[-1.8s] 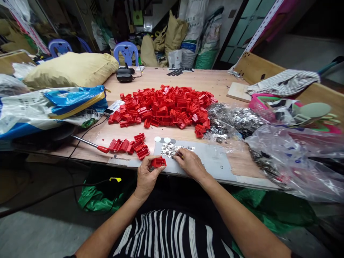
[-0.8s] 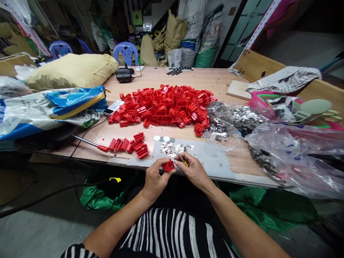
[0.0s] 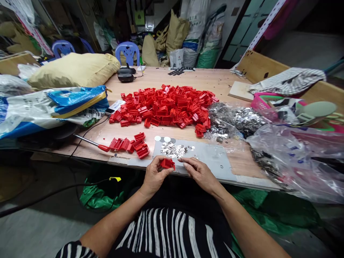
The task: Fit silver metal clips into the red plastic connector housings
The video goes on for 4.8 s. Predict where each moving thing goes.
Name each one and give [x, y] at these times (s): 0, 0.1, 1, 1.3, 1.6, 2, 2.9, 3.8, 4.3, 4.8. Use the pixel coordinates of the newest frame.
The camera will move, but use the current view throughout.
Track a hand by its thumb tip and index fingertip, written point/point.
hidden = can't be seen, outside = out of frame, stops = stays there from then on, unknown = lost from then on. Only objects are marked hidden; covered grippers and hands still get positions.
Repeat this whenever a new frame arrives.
red plastic connector housing: [168, 164] [167, 164] [174, 166] [171, 164] [170, 165] [169, 165] [169, 164] [167, 167] [167, 167] [153, 162]
small yellow-handled screwdriver: [184, 162] [183, 165] [184, 165] [184, 163] [183, 168] [178, 170] [177, 169] [176, 166] [176, 161] hidden
left hand: [174, 168]/[169, 160] [173, 169]/[171, 160] [179, 172]/[176, 162] [176, 169]/[173, 160] [175, 170]/[173, 159] [171, 169]/[175, 159] [172, 170]/[173, 160] [164, 159]/[166, 161] [168, 162]/[165, 166] [131, 157]/[132, 156]
right hand: [184, 163]/[179, 163] [182, 166]/[179, 164] [179, 166]/[182, 167] [183, 164]/[181, 165] [185, 169]/[183, 168] [180, 170]/[177, 170] [178, 170]/[174, 171] [174, 169]/[167, 161] [177, 161]/[170, 162] [183, 161]/[177, 160]

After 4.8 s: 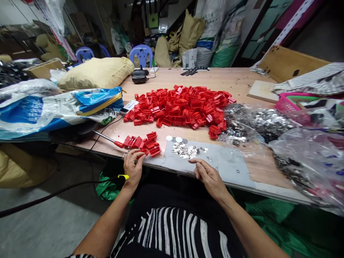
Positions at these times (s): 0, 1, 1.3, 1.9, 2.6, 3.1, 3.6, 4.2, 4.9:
red plastic connector housing: [165, 160] [142, 151] stops
red plastic connector housing: hidden [213, 136] [205, 141] [183, 167] [187, 167] [189, 170] stops
small yellow-handled screwdriver: hidden hidden hidden [212, 160] [212, 158] [202, 169] [201, 170] [206, 170] [206, 169]
left hand: [144, 155]/[144, 154] [167, 166]/[169, 159] [175, 167]/[177, 159] [188, 172]/[188, 162] [191, 171]/[187, 162] [190, 174]/[193, 163] [190, 174]/[193, 164] [189, 174]/[192, 163] [186, 172]/[191, 163]
right hand: [196, 163]/[189, 161] [216, 141]/[213, 138] [208, 143]/[207, 145] [207, 160]/[204, 159] [205, 159]/[205, 162] [198, 170]/[195, 171] [197, 170]/[193, 172] [197, 169]/[197, 172] [197, 168]/[200, 173]

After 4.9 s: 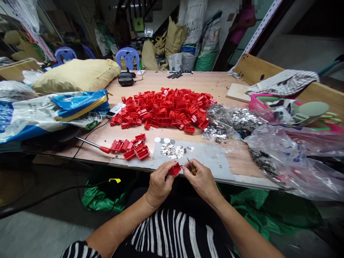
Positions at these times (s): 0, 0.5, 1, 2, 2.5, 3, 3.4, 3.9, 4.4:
red plastic connector housing: [175, 170] [174, 171] [176, 173] [167, 166] [165, 164] [171, 167] [171, 166] [167, 165] [168, 164]
small yellow-handled screwdriver: [191, 167] [192, 168] [189, 166] [186, 156] [188, 155] [184, 165] [187, 164] [180, 169] [179, 170]
left hand: [174, 172]/[178, 163] [174, 173]/[178, 163] [178, 175]/[180, 166] [169, 170]/[167, 161] [167, 165]/[165, 156] [176, 172]/[174, 158] [173, 167]/[171, 155] [171, 169]/[171, 160] [171, 170]/[173, 159]
right hand: [183, 167]/[186, 171] [183, 168]/[185, 171] [179, 169]/[185, 169] [182, 158]/[181, 159] [181, 155]/[182, 156] [174, 167]/[177, 165] [179, 164]/[181, 165] [180, 171]/[177, 168] [179, 170]/[175, 170]

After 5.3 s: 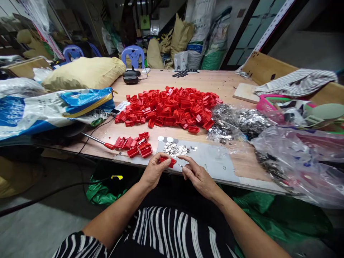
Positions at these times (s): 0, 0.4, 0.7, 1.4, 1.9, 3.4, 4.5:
red plastic connector housing: [169, 162] [172, 165] [175, 169] hidden hidden hidden hidden
red plastic connector housing: [193, 130] [193, 130] [193, 130] [193, 130] [194, 130] [174, 166] [175, 166]
small yellow-handled screwdriver: [183, 166] [181, 165] [184, 163] hidden hidden [202, 153] [203, 153]
left hand: [171, 160]/[169, 159] [169, 159]/[171, 160] [173, 162]/[171, 167] [124, 166]/[121, 160] [162, 171]/[163, 162] [179, 171]/[175, 162] [179, 171]/[176, 163]
right hand: [183, 167]/[177, 157] [179, 169]/[172, 160] [184, 162]/[178, 166] [173, 162]/[169, 163] [197, 137]/[195, 130] [201, 153]/[199, 152] [200, 154]/[201, 155]

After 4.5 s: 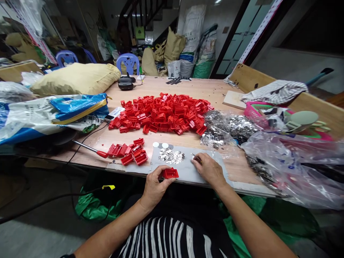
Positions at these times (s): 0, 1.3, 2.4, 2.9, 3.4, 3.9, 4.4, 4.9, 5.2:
red plastic connector housing: [170, 173] [169, 174] [171, 177] [172, 178] [173, 182] [167, 177] [163, 171] [166, 170] [165, 168]
small yellow-handled screwdriver: [197, 158] [189, 170] [186, 173] [187, 174] [185, 177] [188, 171] [182, 159] [182, 171] [176, 177]
left hand: [174, 178]/[171, 169] [173, 177]/[171, 168] [175, 180]/[174, 171] [176, 181]/[176, 173] [177, 188]/[176, 177] [170, 181]/[167, 171] [168, 175]/[165, 166] [168, 172]/[166, 158] [168, 168]/[167, 156]
right hand: [194, 159]/[195, 160] [184, 170]/[182, 171] [180, 174]/[178, 174] [178, 174]/[181, 175] [179, 180]/[180, 178] [178, 173]/[180, 171] [179, 162]/[180, 164] [176, 171]/[176, 173] [177, 179]/[171, 180]

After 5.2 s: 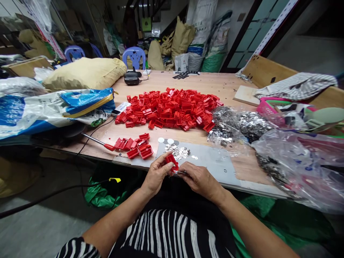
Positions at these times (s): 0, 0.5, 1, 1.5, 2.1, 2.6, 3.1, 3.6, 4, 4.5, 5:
red plastic connector housing: [171, 163] [173, 162] [168, 153] [161, 158] [169, 166] [172, 167] [173, 168] [174, 170] [173, 168] [173, 165] [171, 166]
small yellow-handled screwdriver: [182, 173] [192, 166] [191, 164] [178, 160] [188, 160] [188, 163] [187, 165] [186, 166] [191, 164] [188, 165] [183, 165]
left hand: [174, 163]/[173, 151] [177, 166]/[178, 153] [171, 157]/[172, 146] [165, 162]/[162, 151] [175, 171]/[166, 164] [177, 172]/[169, 165] [177, 172]/[172, 164] [177, 173]/[177, 164] [179, 172]/[174, 163] [177, 170]/[175, 161] [174, 171]/[178, 160]
right hand: [182, 174]/[177, 175] [184, 166]/[185, 166] [187, 165]/[185, 164] [176, 163]/[175, 162] [180, 161]/[181, 163] [179, 163]/[182, 165] [179, 163]/[179, 164] [178, 166]/[178, 165] [185, 164]/[185, 165] [183, 165]/[181, 163] [183, 167]/[178, 165]

